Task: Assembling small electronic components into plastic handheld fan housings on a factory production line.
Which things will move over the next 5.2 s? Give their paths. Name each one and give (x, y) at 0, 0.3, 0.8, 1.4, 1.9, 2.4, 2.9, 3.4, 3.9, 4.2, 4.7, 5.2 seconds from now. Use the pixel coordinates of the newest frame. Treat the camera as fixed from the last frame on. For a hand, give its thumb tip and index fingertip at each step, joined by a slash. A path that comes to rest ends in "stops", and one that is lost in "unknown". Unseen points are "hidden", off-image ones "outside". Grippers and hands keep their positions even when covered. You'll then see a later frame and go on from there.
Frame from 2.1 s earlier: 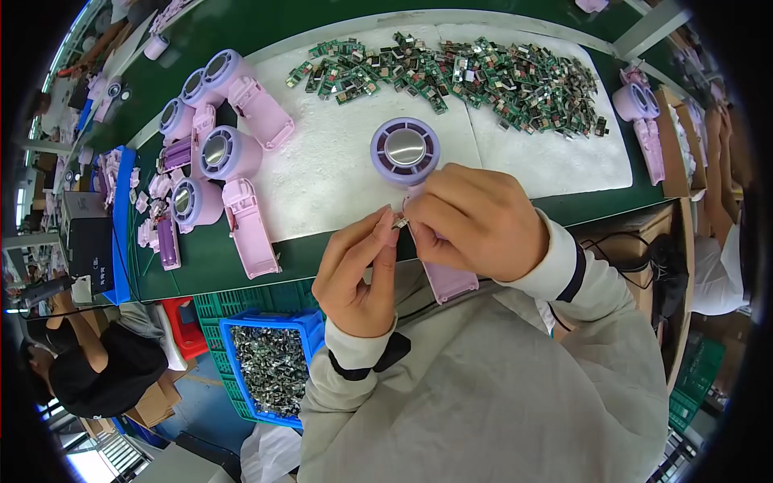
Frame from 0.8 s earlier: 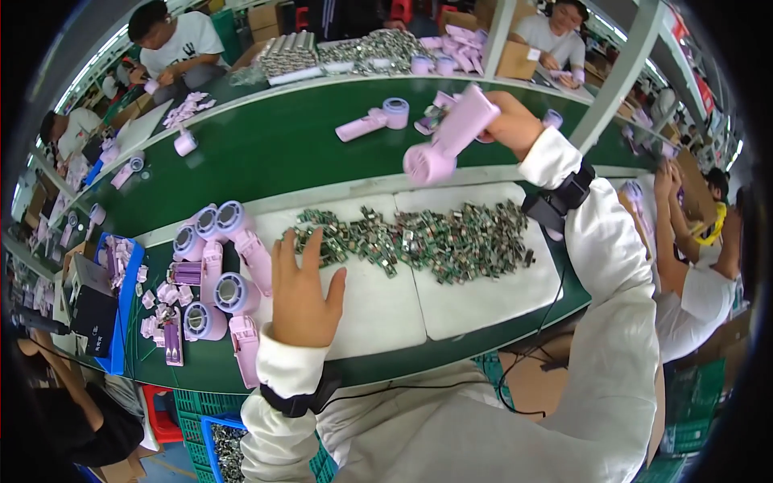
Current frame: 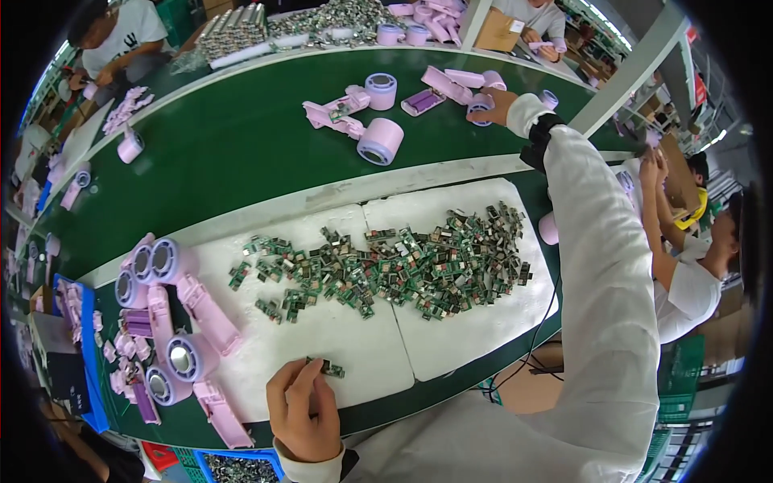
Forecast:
pink handheld fan housing: (463, 95) (482, 79) (481, 83) (526, 61) (565, 181) (598, 196) (592, 206) stops
pink handheld fan housing: (362, 98) (362, 98) (362, 98) (362, 98) (362, 98) (362, 98) (362, 98) (362, 98) (423, 93) (463, 55) (287, 339) (253, 396)
pink cover with purple battery: (423, 101) (423, 101) (423, 101) (423, 101) (423, 101) (423, 101) (423, 101) (423, 101) hidden hidden hidden (241, 250)
small green circuit board: (310, 361) (310, 367) (309, 376) (310, 371) (310, 367) (311, 370) hidden hidden hidden hidden (338, 351) hidden
left hand: (317, 380)/(318, 362) (314, 381)/(310, 362) (313, 389)/(306, 371) (312, 383)/(309, 364) (311, 376)/(310, 357) (313, 377)/(311, 357) (315, 382)/(312, 362) (319, 389)/(315, 370) (320, 389)/(316, 368) (318, 382)/(315, 366) (320, 374)/(310, 353) (388, 396)/(392, 382)
right hand: (465, 121)/(481, 99) (493, 102)/(506, 77) (504, 101)/(495, 76) (527, 73)/(533, 58) (554, 188)/(554, 176) (595, 206)/(595, 193) (586, 123)/(592, 109) (468, 84)/(492, 79) (443, 77)/(474, 77) (483, 57)/(492, 63) (373, 152)/(380, 130) (274, 350)/(284, 294)

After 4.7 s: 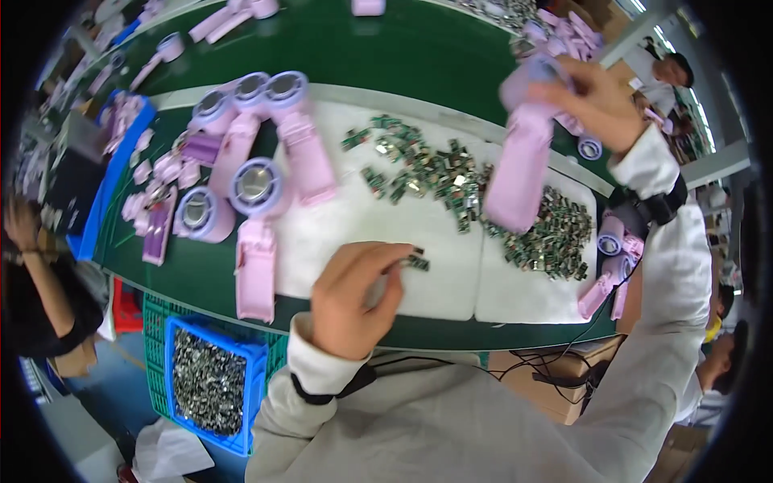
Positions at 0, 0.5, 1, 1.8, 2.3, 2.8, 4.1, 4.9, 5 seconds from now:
pink handheld fan housing: (527, 139) (351, 237) (344, 245) stops
pink cover with purple battery: hidden (362, 119) (216, 96) (157, 126) stops
pink handheld fan housing: (608, 281) (608, 281) (608, 281) (608, 281) (602, 280) (600, 305) (481, 301) stops
small green circuit board: (417, 251) hidden hidden (409, 283) (432, 308) (441, 311) (431, 322) (457, 305) (459, 308)
left hand: (384, 270)/(391, 241) (432, 323)/(454, 304) (441, 304)/(450, 280) (411, 302)/(418, 270) (430, 310)/(442, 292) (444, 324)/(452, 303) (438, 338)/(437, 307) (445, 318)/(456, 287) (446, 319)/(458, 287)
right hand: (531, 97)/(529, 89) (354, 223)/(390, 175) (174, 88)/(207, 94) (594, 156)/(572, 152) (613, 284)/(624, 269) (614, 299)/(637, 277) (468, 315)/(476, 295) (474, 319)/(476, 307) (473, 322)/(476, 308)

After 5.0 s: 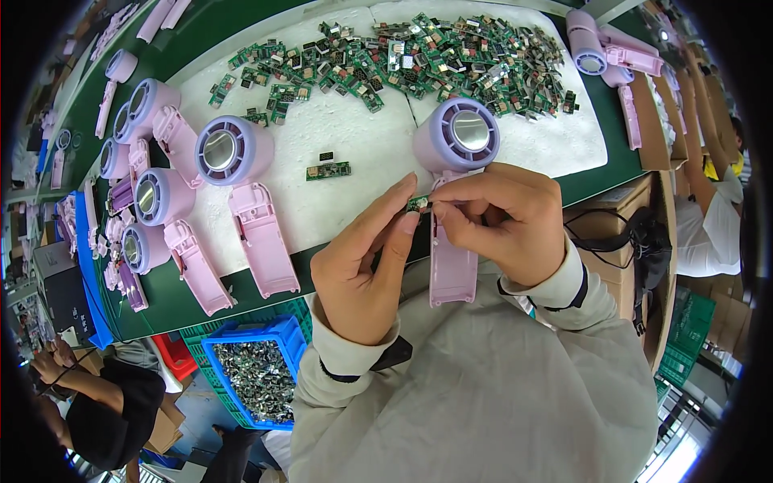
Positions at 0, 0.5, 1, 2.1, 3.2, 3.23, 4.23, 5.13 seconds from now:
pink handheld fan housing: (457, 191) (463, 198) (466, 192) (447, 177) (450, 178) (451, 178) (476, 181) outside
small green circuit board: (418, 204) (429, 220) (439, 216) (430, 180) (428, 196) (429, 196) (466, 221) outside
small green circuit board: (327, 169) (327, 169) (327, 169) (327, 169) (327, 169) (327, 169) (327, 169) (344, 189)
left hand: (410, 223)/(404, 180) (415, 235)/(422, 199) (422, 235)/(436, 206) (411, 210)/(412, 178) (412, 220)/(414, 184) (412, 221)/(415, 185) (424, 238)/(424, 192) (369, 240)/(374, 211)
right hand: (447, 214)/(440, 196) (455, 226)/(450, 212) (461, 216)/(454, 201) (457, 213)/(441, 199) (461, 200)/(444, 185) (459, 201)/(447, 187) (503, 189)/(498, 174) outside

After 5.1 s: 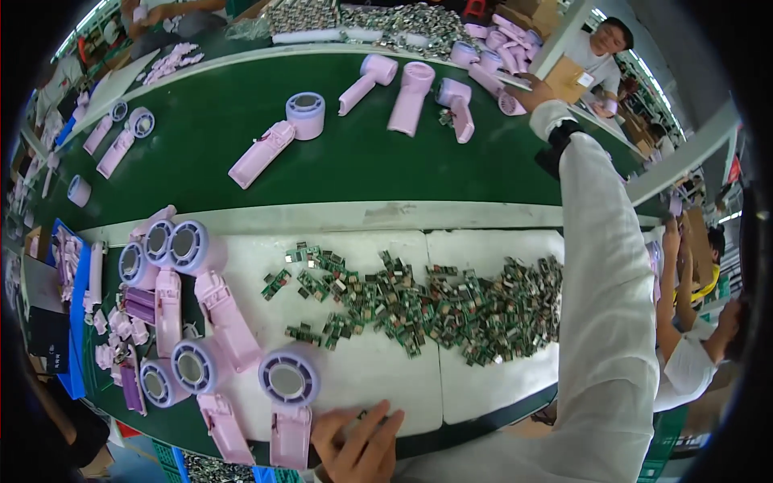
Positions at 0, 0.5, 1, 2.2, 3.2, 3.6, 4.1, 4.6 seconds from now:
small green circuit board: (374, 402) (379, 411) (378, 400) hidden hidden (401, 417) (386, 406) (382, 417)
pink handheld fan housing: (498, 88) (527, 61) (448, 402) (463, 424) (86, 342) stops
pink handheld fan housing: (412, 95) (412, 95) (412, 95) (412, 95) (412, 95) (412, 95) (500, 114) (594, 233)
left hand: (379, 431)/(391, 417) (387, 425)/(394, 411) (365, 405)/(366, 389) (390, 403)/(397, 392) (414, 405)/(419, 385) (392, 423)/(396, 417) (380, 421)/(384, 412) (374, 424)/(371, 409)
right hand: (500, 87)/(514, 78) (539, 101)/(545, 84) (493, 384)/(484, 390) (485, 411)/(477, 369) (98, 286)/(89, 242) (582, 124)/(582, 122) (493, 112)/(523, 107) (590, 203)/(581, 147)

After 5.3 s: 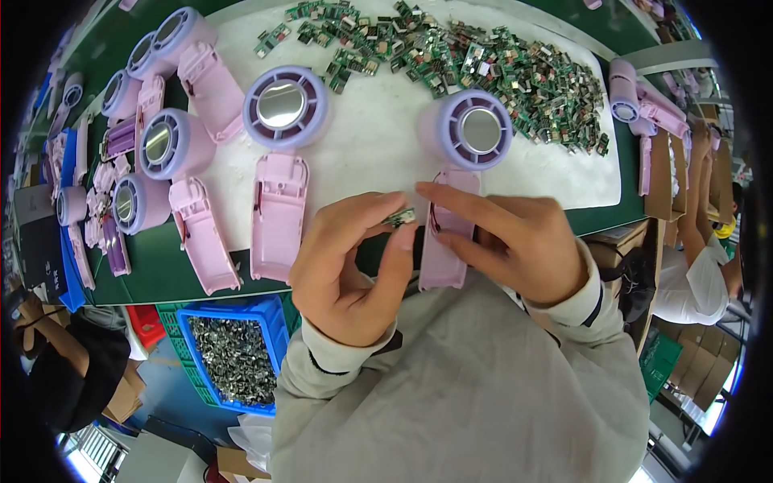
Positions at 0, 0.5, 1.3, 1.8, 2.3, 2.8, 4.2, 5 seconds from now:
small green circuit board: (399, 219) (445, 290) (400, 196) (416, 210) (432, 227) (407, 206) (437, 223) outside
pink handheld fan housing: (459, 181) (450, 185) (451, 187) (452, 191) (456, 197) (445, 188) (457, 189) outside
left hand: (392, 233)/(377, 196) (427, 290)/(454, 266) (390, 218)/(387, 176) (405, 233)/(416, 193) (420, 247)/(435, 212) (406, 225)/(411, 186) (411, 238)/(428, 210) (397, 131)/(393, 70)
right hand: (465, 238)/(434, 189) (448, 241)/(417, 214) (444, 218)/(430, 198) (444, 221)/(440, 209) (451, 236)/(453, 220) (466, 240)/(452, 230) (455, 231)/(452, 216) outside

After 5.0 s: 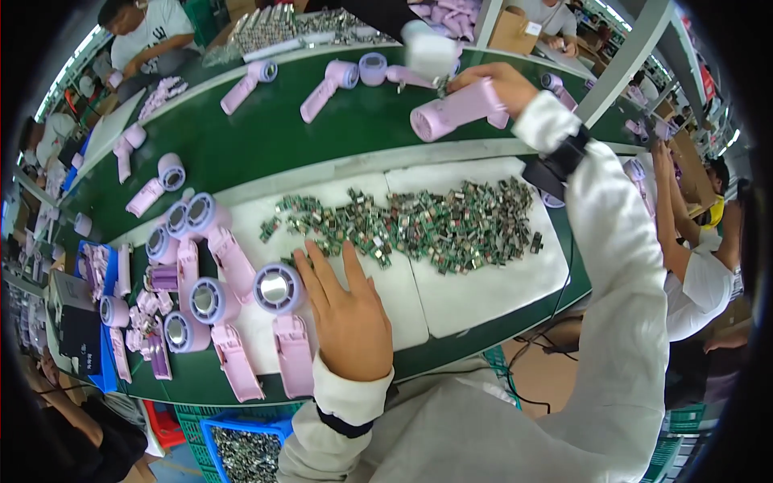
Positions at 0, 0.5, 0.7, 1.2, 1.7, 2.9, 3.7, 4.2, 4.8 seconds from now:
small green circuit board: (441, 85) (420, 99) (420, 99) (420, 99) hidden hidden hidden hidden hidden
pink handheld fan housing: (457, 110) (434, 108) (434, 108) (434, 108) (434, 108) (434, 108) (434, 108) hidden hidden
pink handheld fan housing: (558, 91) (558, 91) (558, 91) (484, 47) (493, 139) hidden (470, 153) stops
pink handheld fan housing: (330, 87) (330, 87) (330, 87) (330, 87) (330, 87) (396, 82) (404, 318) (398, 314) (401, 310)
small green circuit board: hidden hidden (344, 266) (360, 291) (366, 276) (374, 284) (366, 348) (405, 383) hidden
left hand: (360, 287)/(349, 246) (355, 304)/(341, 274) (362, 312)/(349, 284) (363, 326)/(352, 300) (364, 299)/(363, 279) (368, 309)/(367, 284) (365, 355)/(358, 335) (399, 384)/(409, 368) (402, 389)/(413, 373)
right hand: (459, 90)/(450, 92) (449, 95)/(449, 96) (471, 90)/(475, 77) (472, 54)/(487, 39) (507, 68)/(506, 114) (419, 58)/(427, 74) (414, 346)/(409, 331) (412, 341)/(384, 330) (399, 338)/(381, 327)

